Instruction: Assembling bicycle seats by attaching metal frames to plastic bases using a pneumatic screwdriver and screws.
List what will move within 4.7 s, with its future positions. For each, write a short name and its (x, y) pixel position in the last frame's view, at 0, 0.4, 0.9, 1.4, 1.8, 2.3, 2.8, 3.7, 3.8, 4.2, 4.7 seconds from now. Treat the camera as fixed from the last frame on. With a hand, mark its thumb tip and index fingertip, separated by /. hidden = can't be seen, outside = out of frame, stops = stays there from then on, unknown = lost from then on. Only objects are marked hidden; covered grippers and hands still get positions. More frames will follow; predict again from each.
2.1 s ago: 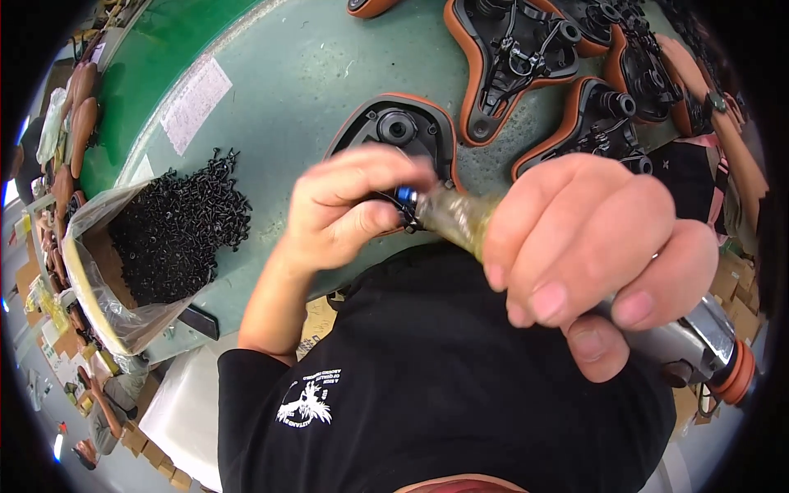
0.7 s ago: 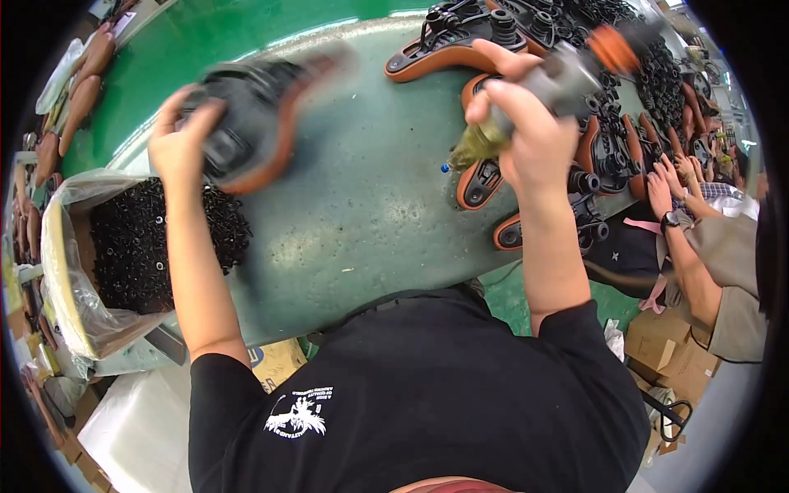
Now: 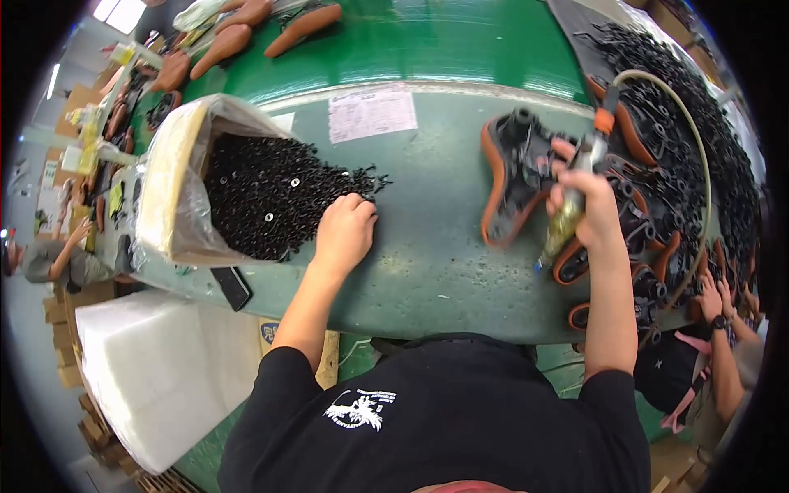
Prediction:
pneumatic screwdriver: (579, 179) (617, 257) (613, 333) (595, 299) (540, 278) (515, 260) (510, 243) (635, 333) (641, 340) (655, 345) (630, 304)
brown and black bicycle seat: (518, 170) (500, 245) (508, 241) (497, 242) (500, 246) (497, 248) (499, 263) (512, 257) (512, 257) (512, 257) (508, 274)
small black screw: hidden (424, 244) (485, 287) (521, 240) hidden hidden hidden hidden hidden hidden hidden
small black screw: hidden hidden hidden hidden hidden hidden hidden hidden (520, 291) (527, 294) (574, 245)
left hand: (371, 218)/(368, 214) (415, 240)/(422, 233) (481, 295)/(490, 280) (468, 243)/(469, 198) (477, 237)/(467, 204) (480, 238)/(468, 211) (477, 234)/(463, 206) (481, 238)/(483, 240) (513, 284)/(522, 279) (533, 282)/(536, 291) (505, 248)/(530, 226)
right hand: (564, 174)/(553, 146) (581, 276)/(585, 232) (600, 353)/(633, 319) (562, 298)/(594, 267) (511, 271)/(525, 242) (481, 249)/(485, 225) (459, 233)/(460, 211) (641, 361)/(676, 329) (646, 378)/(682, 342) (637, 374)/(680, 346) (600, 287)/(626, 268)

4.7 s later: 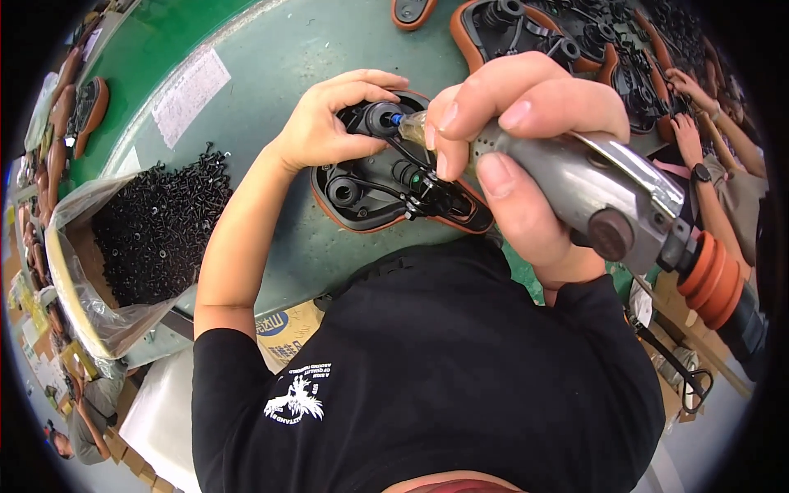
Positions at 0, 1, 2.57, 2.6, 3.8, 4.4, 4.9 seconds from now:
pneumatic screwdriver: (561, 179) (459, 97) (561, 165) (566, 181) (541, 286) (415, 215) (321, 228)
brown and black bicycle seat: (512, 35) (512, 35) (512, 35) (512, 35) (512, 35) (354, 166) (357, 168)
small black screw: hidden hidden (265, 187) (282, 187) (331, 222) (256, 201) hidden
left hand: (378, 144)/(393, 104) (392, 145)/(390, 118) (251, 189)/(256, 172) (264, 191)/(272, 170) (310, 206)/(362, 205) (328, 155)/(299, 132) (332, 156)/(298, 141)
right hand: (488, 162)/(518, 113) (384, 106)/(363, 73) (531, 185)/(521, 123) (557, 194)/(548, 113) (624, 300)/(686, 283) (387, 215)/(376, 169) (312, 219)/(294, 188)

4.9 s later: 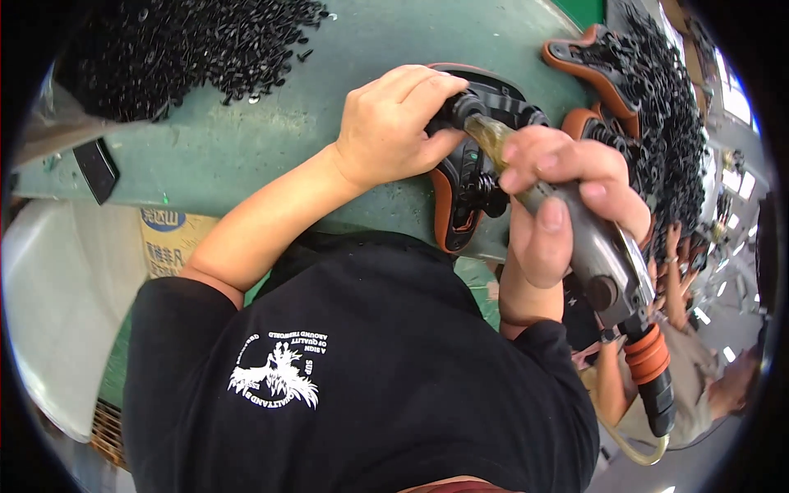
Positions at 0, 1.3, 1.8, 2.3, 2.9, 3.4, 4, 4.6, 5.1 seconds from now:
pneumatic screwdriver: (579, 228) (551, 210) (572, 165) (632, 296) (642, 313) (666, 335) (643, 334) (665, 293) (622, 246)
brown and black bicycle seat: (475, 154) (482, 165) (475, 161) (471, 155) (471, 155) (471, 155) (471, 155) (476, 173) (468, 182)
small black screw: hidden hidden hidden hidden hidden (521, 214) (511, 211) (648, 216) hidden
left hand: (453, 122)/(460, 88) (461, 121)/(470, 82) (458, 118)/(464, 77) (334, 78)/(329, 58) (309, 47)/(311, 35) (512, 212)/(532, 202) (525, 199)/(518, 216) (473, 135)/(516, 110) (477, 160)/(496, 134)
right hand: (543, 201)/(607, 195) (537, 188)/(603, 173) (509, 110)/(559, 93) (629, 303)/(679, 286) (627, 322)/(672, 315) (651, 355)/(693, 345) (621, 359)/(661, 355) (645, 270)/(688, 266) (575, 197)/(607, 197)

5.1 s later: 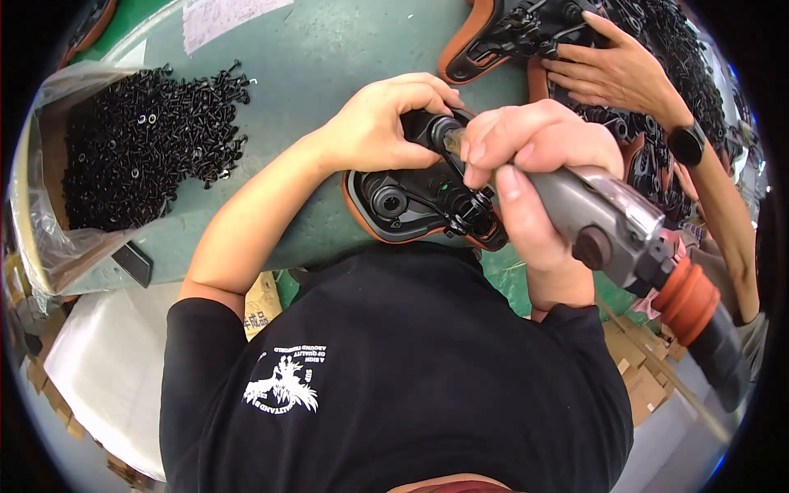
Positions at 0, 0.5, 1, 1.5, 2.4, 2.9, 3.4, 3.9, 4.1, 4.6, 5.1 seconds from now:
pneumatic screwdriver: (577, 207) (643, 209) (550, 75) (565, 175) (636, 334) (585, 244) (494, 204) (578, 274) (581, 281) (633, 323) (671, 308)
brown and black bicycle seat: (419, 182) (352, 151) hidden hidden hidden hidden hidden hidden hidden hidden hidden
brown and black bicycle seat: (505, 35) (505, 35) (513, 13) (439, 148) (463, 139) (440, 151) stops
small black screw: hidden hidden hidden hidden (416, 195) (420, 139) hidden hidden hidden hidden hidden
small black screw: hidden hidden hidden hidden hidden hidden hidden (354, 157) (354, 157) (433, 211) (485, 212)
left hand: (431, 153)/(439, 119) (318, 123)/(330, 81) (249, 140)/(241, 130) (260, 122)/(253, 129) (422, 212)/(434, 178) (405, 132)/(403, 83) (410, 126)/(401, 93) (327, 172)/(314, 142) (352, 175)/(347, 150) (420, 212)/(419, 192) (475, 237)/(485, 203)
right hand: (498, 167)/(527, 154) (622, 178)/(650, 139) (522, 62)/(520, 23) (533, 195)/(533, 160) (609, 387)/(678, 360) (517, 212)/(567, 177) (416, 156)/(426, 145) (583, 298)/(633, 275) (583, 289)/(625, 268) (634, 356)/(682, 343) (651, 339)/(701, 320)

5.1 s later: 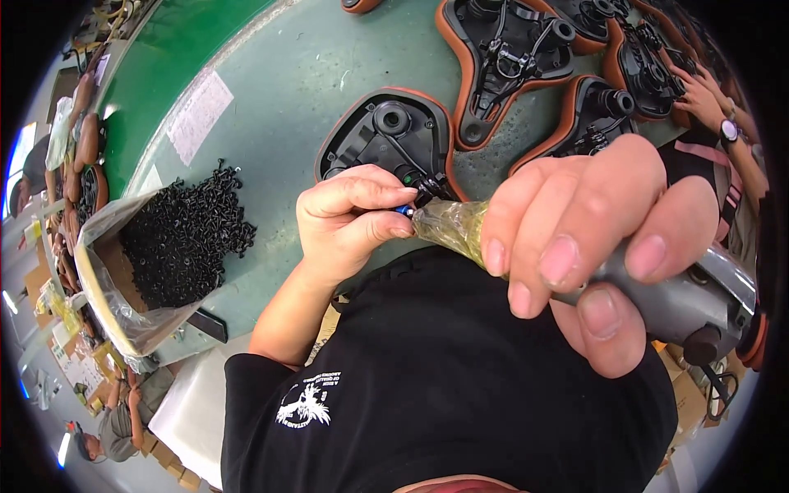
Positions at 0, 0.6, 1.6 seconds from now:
pneumatic screwdriver: (598, 265) (555, 224) (426, 113)
brown and black bicycle seat: (388, 145) (388, 145) (403, 174)
small black screw: (394, 211) (341, 131) hidden
left hand: (411, 235)/(404, 199) (371, 145)/(357, 72) (393, 139)/(391, 106)
right hand: (584, 330)/(678, 281) (552, 262)/(603, 232) (364, 123)/(345, 80)

